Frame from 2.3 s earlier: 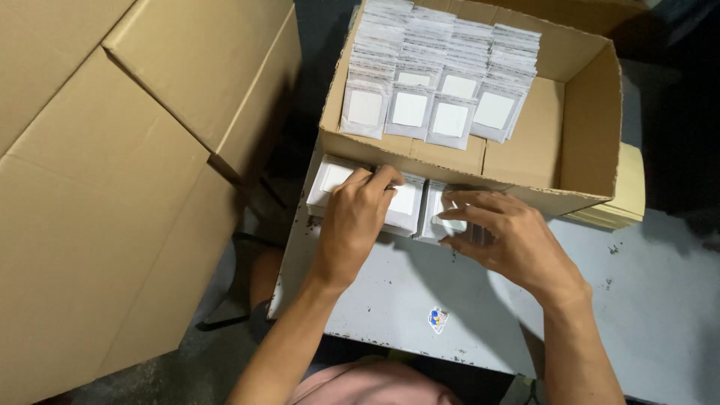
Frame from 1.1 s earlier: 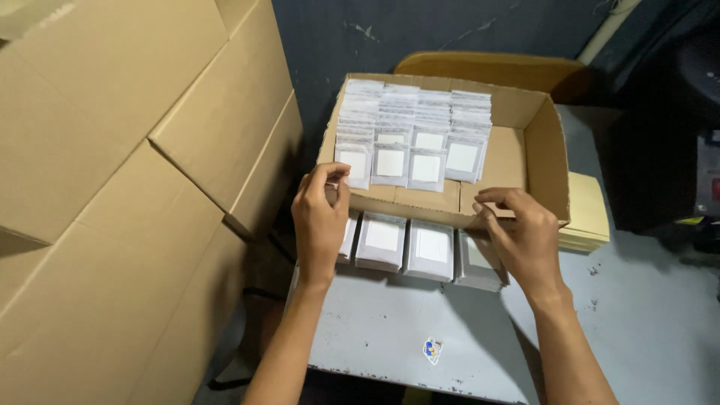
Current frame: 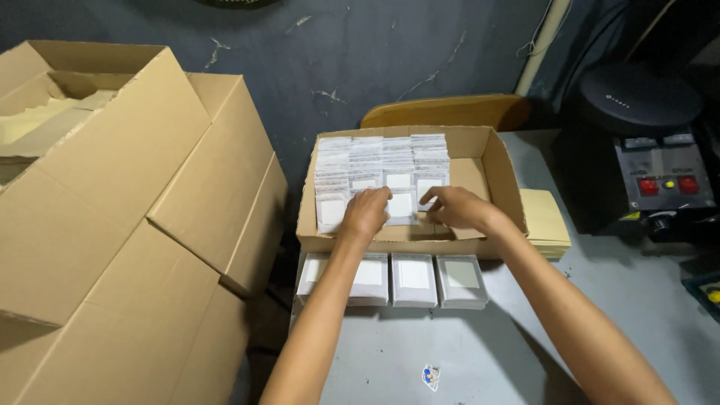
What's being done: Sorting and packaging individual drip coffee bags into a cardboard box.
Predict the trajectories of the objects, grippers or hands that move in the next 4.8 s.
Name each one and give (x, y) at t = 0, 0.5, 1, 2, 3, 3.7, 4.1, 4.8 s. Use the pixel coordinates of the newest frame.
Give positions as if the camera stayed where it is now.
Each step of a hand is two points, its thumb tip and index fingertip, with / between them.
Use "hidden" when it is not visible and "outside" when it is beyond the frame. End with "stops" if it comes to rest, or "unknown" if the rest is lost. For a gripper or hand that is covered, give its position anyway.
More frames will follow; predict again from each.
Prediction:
small bunch of white drip coffee bags: (401, 207) (403, 207) (415, 183) (424, 227) (436, 236) (433, 231) (438, 229) (415, 224)
left hand: (384, 215)/(388, 199) (385, 218)/(392, 202) (397, 188)/(398, 176) (399, 218)/(400, 220) (414, 227)/(407, 224) (426, 239)/(415, 208) (427, 240)/(421, 230) (417, 231)/(404, 214)
right hand: (432, 218)/(424, 205) (415, 210)/(414, 196) (424, 188)/(424, 174) (435, 231)/(450, 191) (429, 233)/(436, 227) (438, 230)/(454, 198) (444, 223)/(460, 192) (428, 233)/(445, 194)

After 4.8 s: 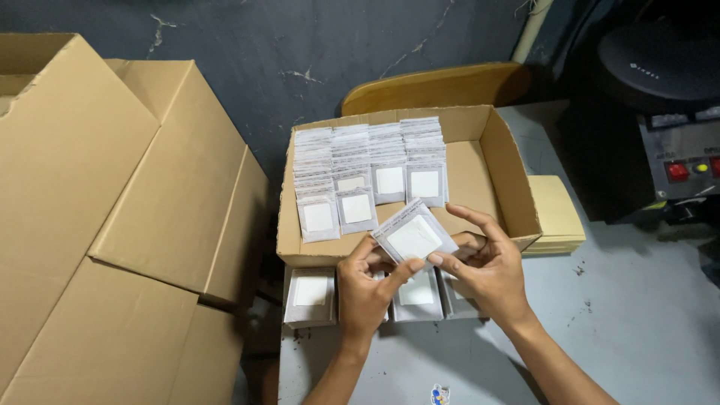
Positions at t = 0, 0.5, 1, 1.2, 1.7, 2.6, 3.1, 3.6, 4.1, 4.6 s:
small bunch of white drip coffee bags: (414, 237) (418, 240) (422, 261) (433, 278) (432, 277) (420, 276) (405, 268) (427, 248) (428, 259) (409, 241)
left hand: (420, 260)/(402, 234) (427, 264)/(407, 240) (411, 251)/(413, 251) (425, 262)/(425, 265) (416, 255)/(424, 267) (403, 257)/(413, 250) (393, 250)/(396, 253) (417, 259)/(404, 237) (424, 262)/(417, 253) (405, 247)/(394, 246)
right hand: (432, 257)/(449, 207) (454, 240)/(461, 206) (434, 259)/(445, 215) (434, 254)/(444, 218) (435, 259)/(449, 212) (434, 270)/(445, 231) (434, 262)/(446, 222) (450, 248)/(467, 208) (446, 250)/(462, 210) (429, 260)/(435, 214)

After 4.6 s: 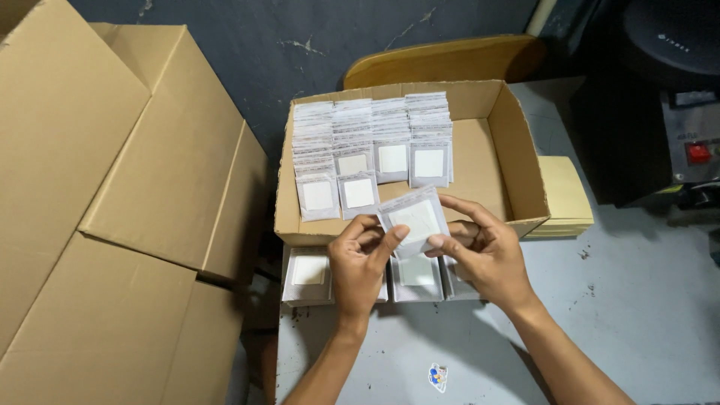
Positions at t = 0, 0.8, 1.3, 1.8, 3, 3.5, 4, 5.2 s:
small bunch of white drip coffee bags: (413, 222) (428, 218) (416, 226) (412, 219) (414, 230) (420, 240) (426, 247) (412, 230)
left hand: (409, 228)/(397, 227) (418, 237)/(396, 205) (416, 236)/(376, 191) (407, 230)/(369, 186) (408, 227)/(384, 205) (421, 244)/(390, 203) (428, 249)/(398, 200) (393, 237)/(356, 191)
right hand: (433, 242)/(441, 194) (446, 228)/(457, 194) (441, 233)/(456, 189) (436, 229)/(447, 193) (441, 234)/(461, 183) (444, 237)/(457, 191) (451, 227)/(461, 184) (435, 232)/(451, 201)

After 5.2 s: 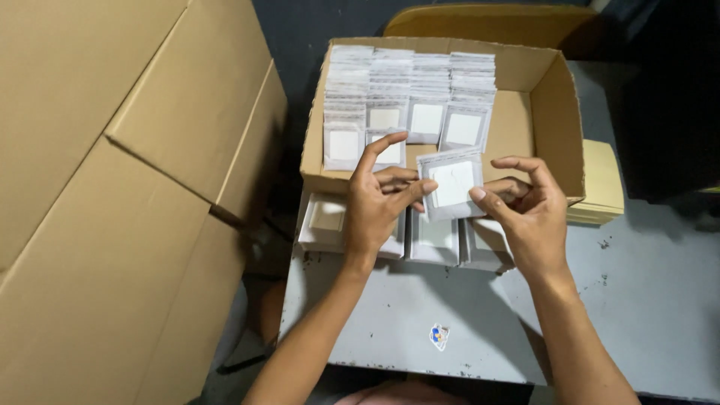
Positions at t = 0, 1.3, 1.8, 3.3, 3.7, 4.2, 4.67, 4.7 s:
small bunch of white drip coffee bags: (452, 185) (344, 296) (322, 288) (318, 293) (312, 296) (317, 299) stops
left hand: (434, 186)/(400, 135) (269, 314)/(272, 299) (262, 315)/(253, 298) (281, 322)/(274, 305) (278, 313)/(271, 301) (341, 243)/(331, 220) (358, 161)/(366, 158) (356, 158)/(364, 156)
right hand: (475, 191)/(496, 161) (335, 317)/(332, 304) (314, 313)/(319, 295) (319, 343)/(310, 323) (348, 323)/(350, 311) (439, 178)/(436, 155) (397, 183)/(397, 163) (397, 183)/(397, 162)

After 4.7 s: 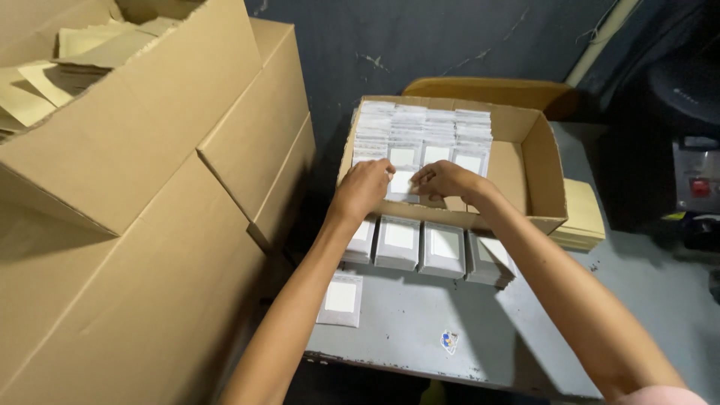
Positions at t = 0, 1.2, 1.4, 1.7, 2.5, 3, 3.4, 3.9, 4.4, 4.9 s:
small bunch of white drip coffee bags: (402, 183) (465, 176) (486, 180) (489, 191) (473, 226) (480, 207) (489, 197) (482, 196) (474, 194) (485, 213)
left hand: (385, 175)/(390, 175) (457, 176)/(449, 173) (488, 183)/(474, 170) (487, 185)/(476, 166) (479, 191)/(475, 194) (479, 187)/(469, 188) (482, 196)/(471, 184) (468, 183)/(465, 184) (467, 186)/(459, 179) (483, 187)/(476, 185)
right hand: (415, 197)/(415, 183) (481, 184)/(515, 140) (496, 188)/(535, 146) (500, 199)/(531, 155) (495, 198)/(494, 203) (492, 199)/(496, 199) (500, 196)/(506, 188) (495, 195)/(508, 177) (493, 201)/(509, 172) (502, 201)/(515, 179)

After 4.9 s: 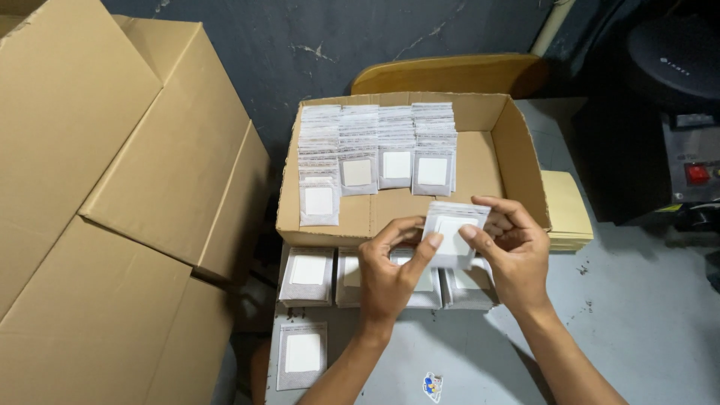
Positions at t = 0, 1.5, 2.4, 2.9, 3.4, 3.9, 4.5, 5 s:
small bunch of white drip coffee bags: (454, 234) (465, 239) (452, 239) (429, 227) (426, 220) (433, 208) (443, 209) (453, 210)
left hand: (440, 233)/(434, 224) (416, 231)/(425, 204) (446, 250)/(416, 200) (435, 238)/(389, 187) (426, 226)/(377, 191) (440, 235)/(380, 181) (438, 240)/(389, 184) (408, 215)/(376, 193)
right hand: (469, 231)/(483, 200) (469, 249)/(479, 234) (469, 219)/(486, 188) (455, 227)/(455, 229) (447, 235)/(448, 243) (464, 218)/(457, 231) (486, 208)/(463, 210) (462, 224)/(491, 177)

